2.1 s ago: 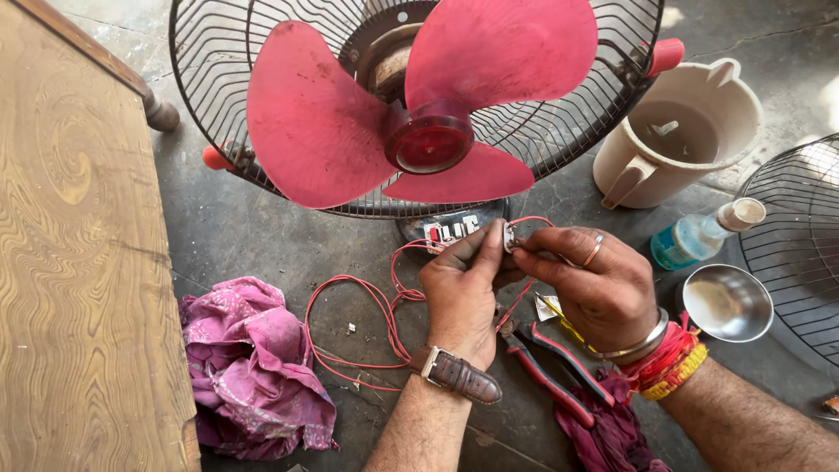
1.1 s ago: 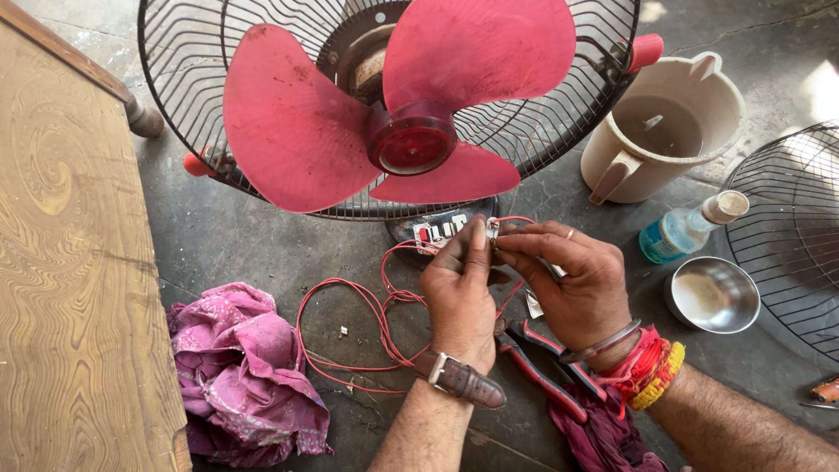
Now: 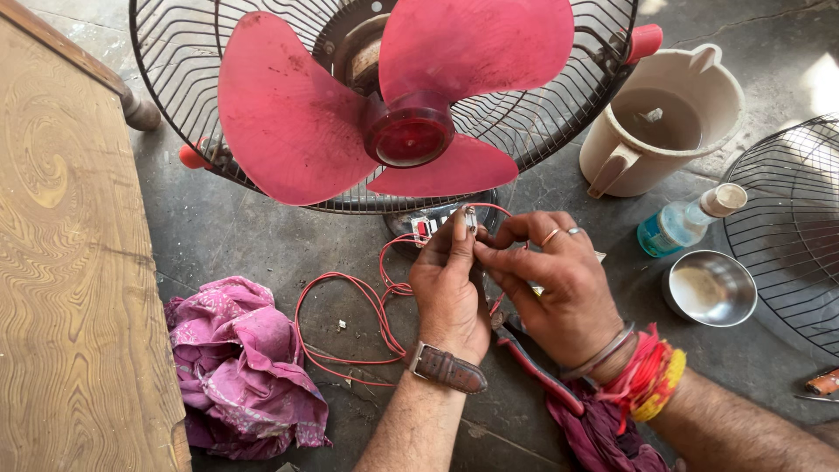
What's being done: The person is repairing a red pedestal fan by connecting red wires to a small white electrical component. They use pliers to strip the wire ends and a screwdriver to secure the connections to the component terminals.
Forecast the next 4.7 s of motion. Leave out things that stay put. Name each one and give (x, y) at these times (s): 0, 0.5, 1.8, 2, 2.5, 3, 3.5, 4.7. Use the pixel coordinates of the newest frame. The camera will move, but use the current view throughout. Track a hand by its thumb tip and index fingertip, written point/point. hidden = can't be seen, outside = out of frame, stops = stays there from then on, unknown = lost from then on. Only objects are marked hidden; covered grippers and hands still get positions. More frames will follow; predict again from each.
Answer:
small white two-pin plug: (471, 222) (471, 213) (480, 207) (484, 208) (485, 207) (484, 207) (475, 207) (485, 208)
yellow screwdriver: (554, 320) (554, 320) (603, 226) (605, 228) (592, 229) (595, 238) (576, 244) (546, 239)
left hand: (460, 221)/(469, 219) (462, 218)/(468, 216) (471, 212)/(476, 194) (474, 212)/(480, 195) (477, 209)/(481, 191) (476, 211)/(477, 191) (468, 209)/(468, 188) (479, 210)/(476, 191)
right hand: (490, 274)/(476, 249) (569, 294)/(572, 281) (602, 224)/(608, 192) (609, 218)/(612, 193) (602, 219)/(605, 197) (577, 238)/(603, 223) (555, 258)/(580, 227) (564, 243)/(573, 233)

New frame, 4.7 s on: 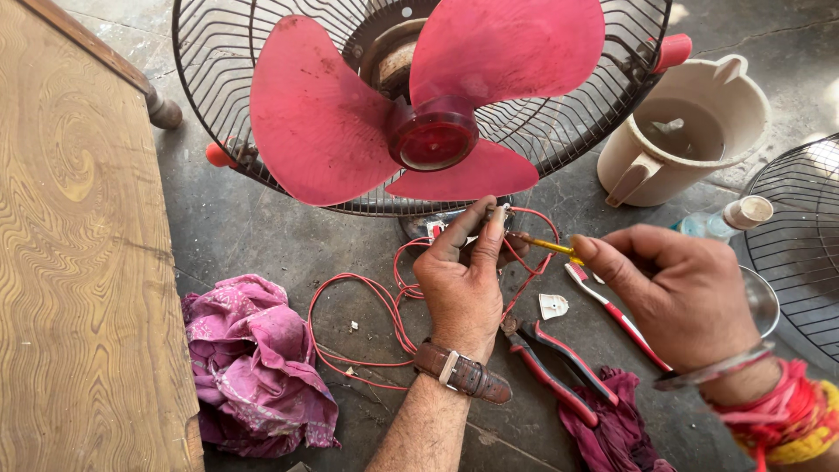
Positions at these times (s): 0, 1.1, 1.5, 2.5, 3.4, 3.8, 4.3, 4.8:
yellow screwdriver: (565, 249) (586, 270) (586, 270) (584, 269) (575, 265) (584, 273) stops
right hand: (585, 254)/(594, 245) (557, 279)/(588, 263) (557, 279)/(586, 251) (558, 278)/(576, 250) (556, 277)/(575, 258) (555, 280)/(579, 265) (551, 281)/(578, 260) (553, 280)/(577, 253)

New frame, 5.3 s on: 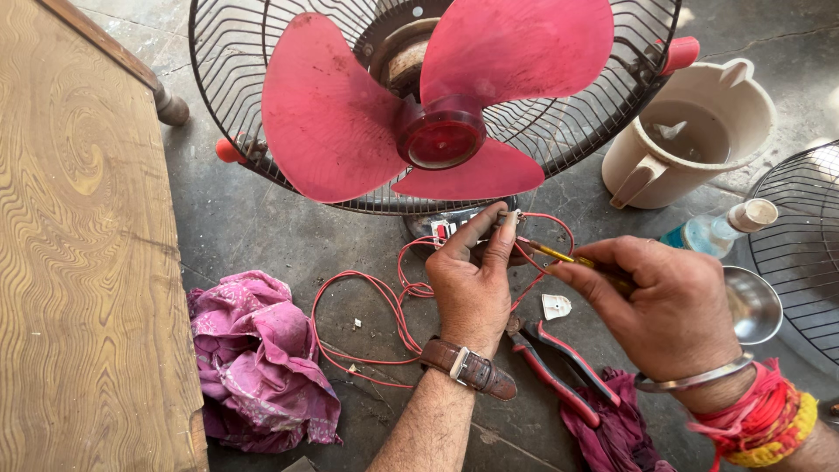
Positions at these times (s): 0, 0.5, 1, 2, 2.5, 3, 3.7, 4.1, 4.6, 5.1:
yellow screwdriver: (581, 262) (554, 255) (578, 262) (589, 268) (554, 254) (588, 267) (546, 256) (587, 272) (571, 265) (553, 256)

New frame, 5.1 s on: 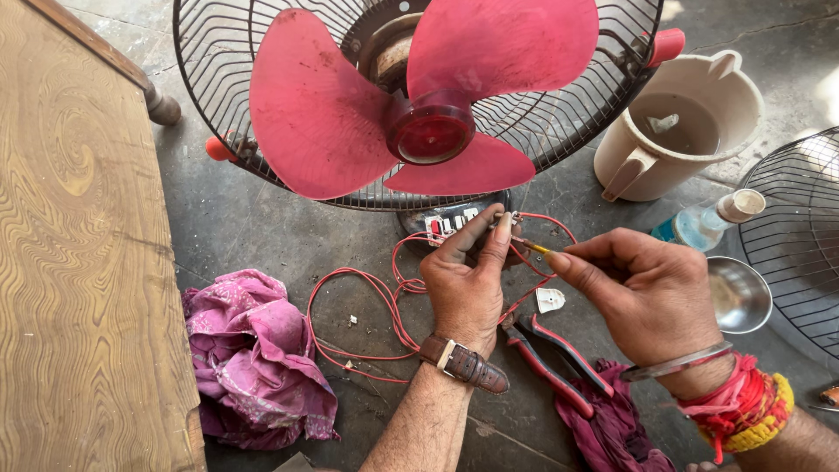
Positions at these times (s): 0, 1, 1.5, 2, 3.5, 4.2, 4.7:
small white two-pin plug: (513, 220) (553, 222) (549, 231) (538, 239) (551, 245) stops
yellow screwdriver: (545, 252) (606, 219) (602, 220) (591, 234) (610, 236) (610, 233) (604, 250)
left hand: (505, 225)/(504, 207) (545, 230)/(546, 214) (535, 223)/(549, 229) (528, 219)/(539, 229) (545, 222)/(542, 234) (537, 220)/(538, 234) (545, 222)/(544, 245)
right hand: (560, 266)/(568, 258) (579, 236)/(571, 221) (570, 236)/(565, 214) (554, 250)/(553, 223) (567, 256)/(563, 226) (565, 242)/(603, 191) (565, 246)/(605, 216)

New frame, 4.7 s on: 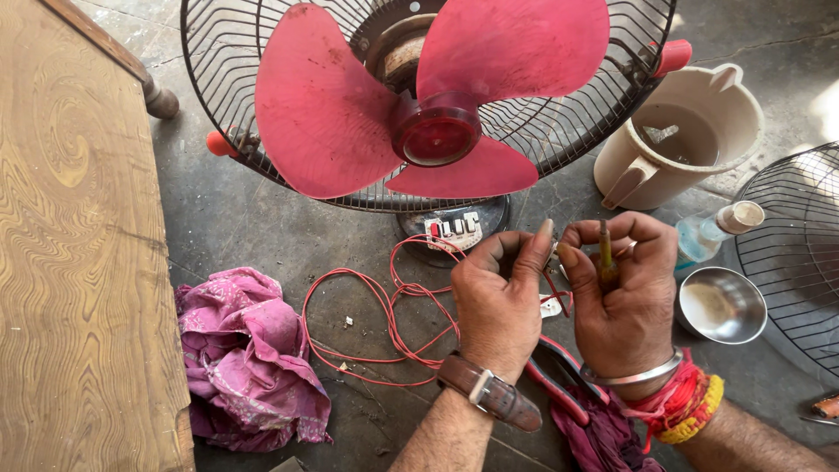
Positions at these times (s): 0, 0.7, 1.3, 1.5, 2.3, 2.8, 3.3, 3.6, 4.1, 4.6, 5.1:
small white two-pin plug: (552, 252) (552, 254) (556, 249) (558, 253) (556, 247) (556, 251) (553, 253) (552, 254) (553, 249) (559, 224) (550, 230)
yellow screwdriver: (607, 260) (605, 273) (623, 258) (624, 263) (619, 261) (623, 259) (621, 257) (622, 257) (620, 253) (639, 244) (620, 233)
left hand: (548, 229)/(545, 252) (546, 230)/(543, 257) (549, 230)/(549, 249) (550, 232)/(551, 260) (546, 233)/(545, 249) (552, 234)/(558, 234) (546, 233)/(544, 249) (544, 238)/(542, 251) (545, 240)/(542, 245) (543, 236)/(549, 229) (542, 228)/(544, 219)
right hand: (568, 254)/(609, 225) (566, 257)/(607, 243) (574, 250)/(615, 237) (572, 252)/(613, 244) (568, 252)/(607, 246) (573, 248)/(609, 243) (568, 250)/(605, 247) (567, 254)/(602, 251) (569, 258)/(598, 247) (583, 234)/(590, 218) (568, 237)/(561, 216)

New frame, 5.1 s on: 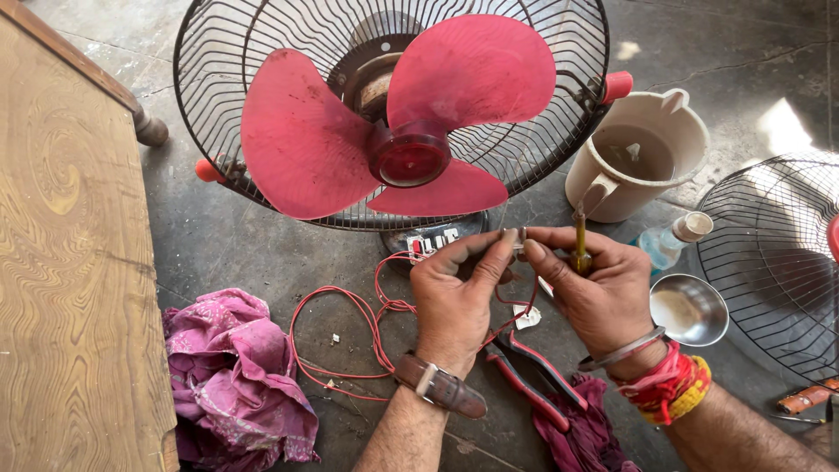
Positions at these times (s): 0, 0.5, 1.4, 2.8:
yellow screwdriver: (581, 244) (562, 273) (595, 221) (591, 223)
left hand: (509, 241)/(512, 232) (493, 237)/(494, 235) (518, 248)/(523, 244) (542, 265)/(539, 261)
right hand: (535, 248)/(529, 230) (516, 269)/(521, 253) (554, 224)/(545, 225) (549, 233)/(541, 240)

